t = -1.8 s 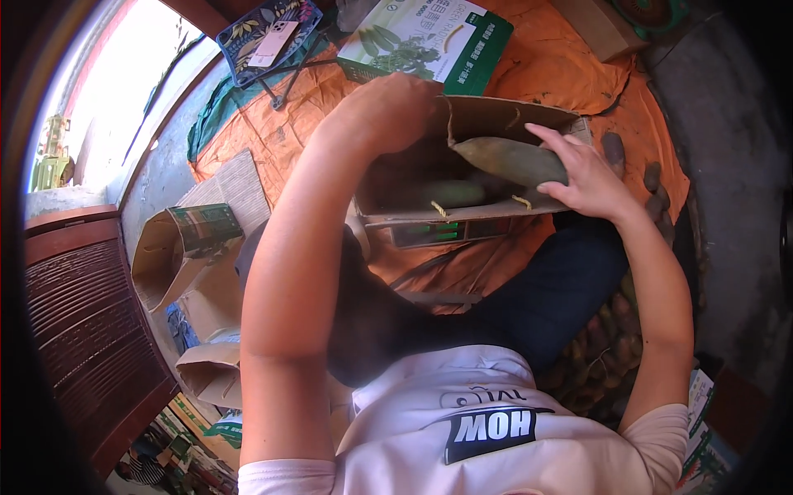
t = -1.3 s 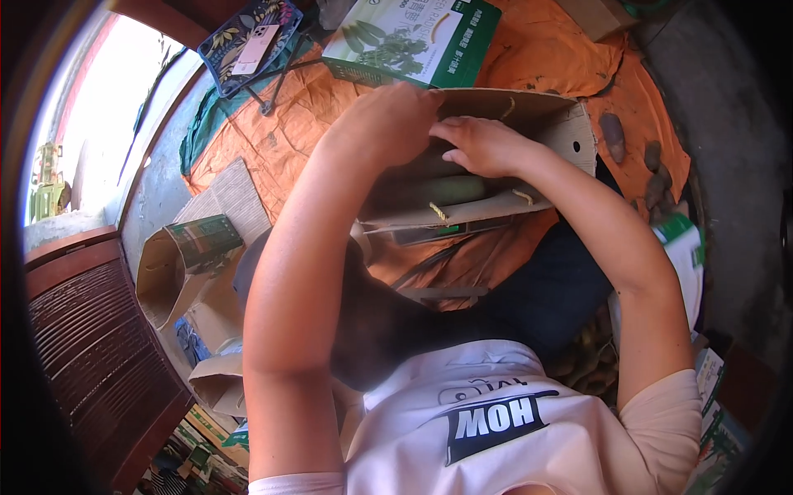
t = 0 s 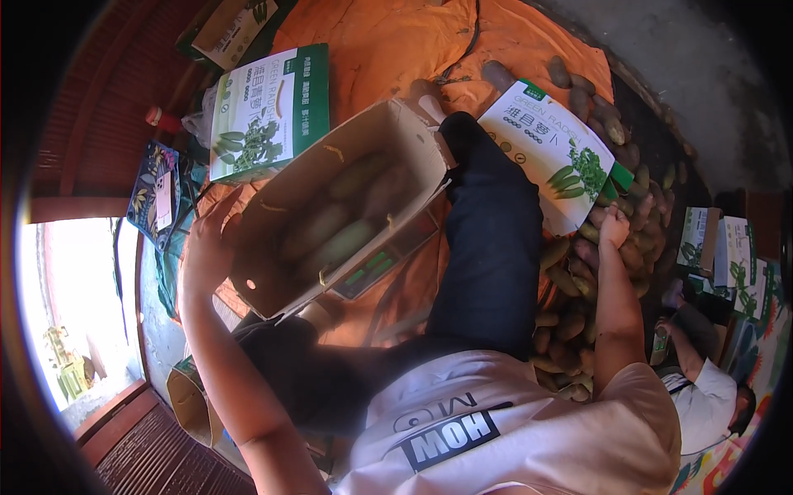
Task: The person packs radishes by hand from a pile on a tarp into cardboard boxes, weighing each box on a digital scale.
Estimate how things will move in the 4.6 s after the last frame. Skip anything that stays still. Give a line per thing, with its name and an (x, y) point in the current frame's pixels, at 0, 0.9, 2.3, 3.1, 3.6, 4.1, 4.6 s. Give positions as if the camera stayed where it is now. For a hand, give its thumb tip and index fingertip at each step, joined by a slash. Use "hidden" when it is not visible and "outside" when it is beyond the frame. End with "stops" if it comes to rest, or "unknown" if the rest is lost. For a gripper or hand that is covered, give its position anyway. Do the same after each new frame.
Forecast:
white and green printed radish box: (551, 155) (545, 159) (224, 95) (241, 120) stops
left hand: (234, 219)/(236, 190) (219, 211)/(221, 188) (181, 234)/(173, 195) (206, 228)/(207, 195) (233, 210)/(234, 180) (221, 210)/(223, 180) (223, 216)/(224, 187)
right hand: (610, 201)/(609, 204) (591, 144)/(604, 136) (266, 75)/(270, 67) (498, 81)/(492, 66) (569, 274)/(572, 270) (539, 264)/(535, 270) (544, 267)/(544, 266)

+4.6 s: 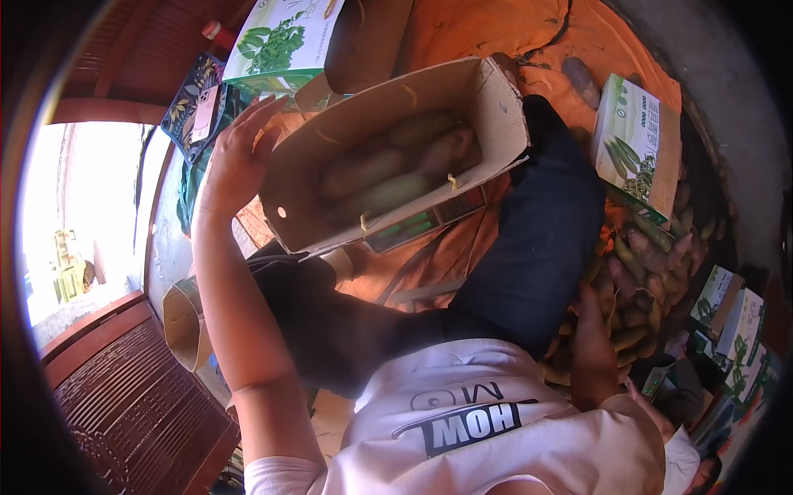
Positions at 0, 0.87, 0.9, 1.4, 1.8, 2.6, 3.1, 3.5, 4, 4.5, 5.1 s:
long dark green radish: hidden (387, 129) (390, 134) (426, 134) (444, 132) stops
large pale green radish: hidden hidden hidden hidden hidden hidden hidden hidden (603, 258) (480, 126) (382, 184)
left hand: (272, 126)/(281, 96) (276, 128)/(283, 95) (275, 127)/(281, 94) (278, 128)/(289, 97) (282, 127)/(292, 99) (264, 133)/(278, 106) (281, 121)/(295, 95) (291, 119)/(303, 92) (272, 110)/(280, 80) (263, 124)/(269, 92) (258, 124)/(264, 92)
right hand: (577, 274)/(576, 273) (439, 154)/(415, 106) (429, 159)/(405, 118) (453, 150)/(451, 120) (564, 85)/(563, 69) (580, 259)/(579, 253) (569, 259)/(577, 274) (575, 256)/(580, 263) (613, 262)/(610, 259) (550, 150)/(535, 77) (393, 128)/(387, 110)

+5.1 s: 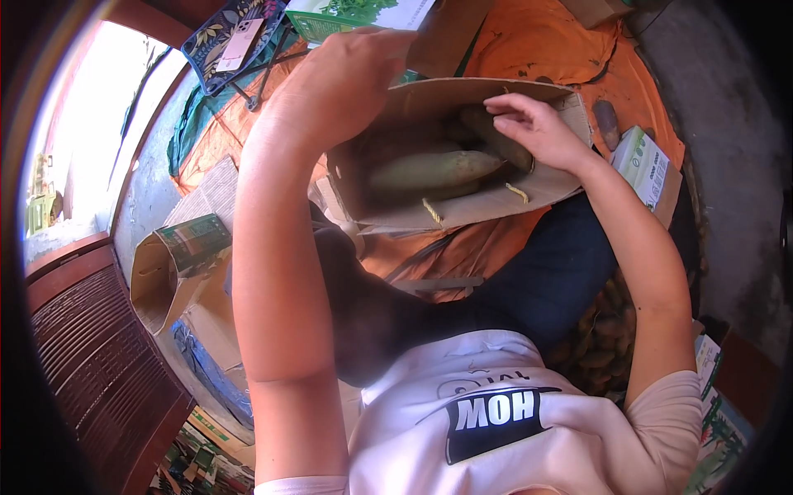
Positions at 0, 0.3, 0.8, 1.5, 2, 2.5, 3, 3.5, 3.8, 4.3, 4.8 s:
printed radish box with folded brown flaps: hidden (658, 303) (658, 303) (632, 307) (700, 253) outside outside outside stops
printed radish box with green end flaps: (647, 173) (647, 173) (647, 173) (647, 173) (647, 173) (647, 173) (647, 173) (647, 173) (648, 182) (640, 190) (636, 188)
left hand: (396, 62)/(412, 33) (400, 66)/(419, 39) (410, 63)/(426, 42) (389, 63)/(401, 40) (424, 66)/(440, 42) (440, 73)/(454, 46) (427, 57)/(445, 26) (453, 59)/(475, 32) (436, 65)/(461, 42) (390, 59)/(395, 46) (424, 51)/(441, 29)
right hand: (496, 123)/(488, 103) (689, 164)/(665, 152) (607, 285)/(608, 279) (658, 305)/(665, 290) (732, 260)/(736, 244) unknown

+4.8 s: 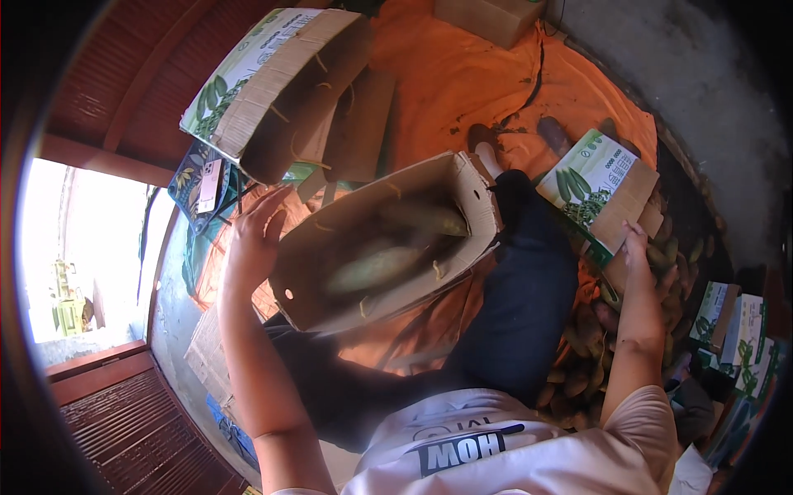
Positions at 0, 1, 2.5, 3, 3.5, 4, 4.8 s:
open cardboard box with yellow cord handles: (384, 244) (384, 244) (384, 244) (384, 244) (384, 244) (363, 252) (295, 282)
printed radish box with green end flaps: (598, 196) (161, 119) (163, 156) stops
left hand: (282, 213)/(288, 187) (253, 245)/(256, 215) (278, 236)/(285, 212) (276, 237)/(284, 209) (267, 250)/(267, 215) (272, 251)/(276, 222) (240, 273)/(243, 265)
right hand: (619, 222)/(620, 223) outside (607, 246)/(609, 235) (548, 208)/(545, 195) (415, 317)/(410, 291) (457, 286)/(448, 274) (376, 298)/(372, 305)

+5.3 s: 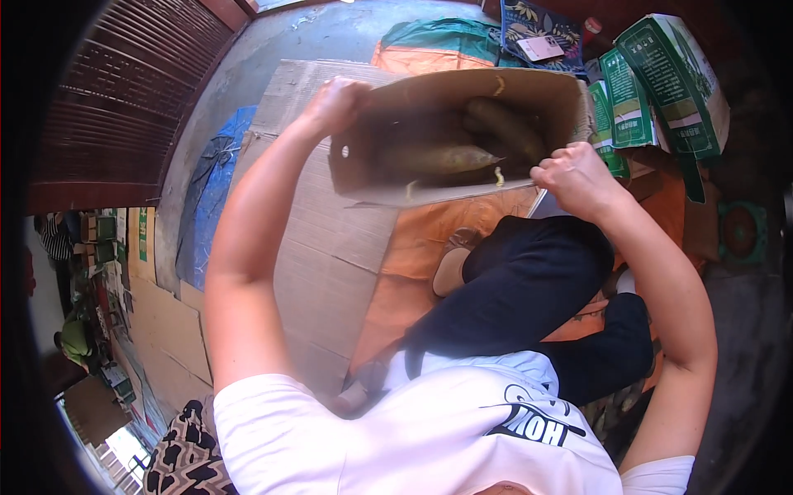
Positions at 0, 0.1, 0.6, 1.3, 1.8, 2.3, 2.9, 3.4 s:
open cardboard box with yellow cord handles: (456, 136) (411, 153) (294, 259) (341, 238) stops
printed radish box with green end flaps: (675, 84) (675, 84) (675, 84) (675, 84) (675, 84) (672, 75) (727, 150) (627, 210)
left hand: (360, 101)/(366, 94) (306, 127)/(316, 118) (220, 191)/(224, 193) (382, 56)/(399, 20) (671, 114)/(671, 87) (647, 96)/(644, 86) (625, 94)/(623, 82) (560, 61)/(567, 58)
right hand: (554, 182)/(553, 183) (499, 191)/(498, 192) (371, 277)/(372, 276) (691, 242)/(703, 226) (739, 179)/(743, 173) (722, 120)/(714, 126) (775, 204)/(772, 195) (706, 291)/(710, 285)

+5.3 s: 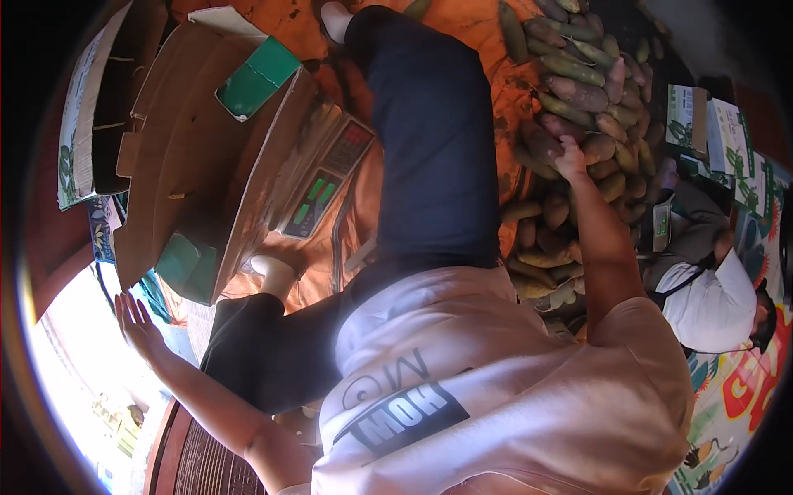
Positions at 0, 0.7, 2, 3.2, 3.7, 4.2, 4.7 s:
printed radish box with green end flaps: (217, 161) (217, 161) (255, 115) (208, 163) stops
muddy brownish radish: (543, 144) (521, 138) hidden hidden hidden hidden hidden
left hand: (122, 300)/(118, 294) (129, 323)/(125, 317) (124, 263)/(125, 251) (98, 272)/(90, 252) (81, 323)/(73, 314) (91, 317)/(83, 307) (88, 297)/(81, 287)
right hand: (548, 145)/(559, 133) (523, 152)/(540, 126) (245, 202)/(225, 191) outside (502, 125)/(509, 110) (463, 116)/(471, 104) (569, 171)/(574, 180)

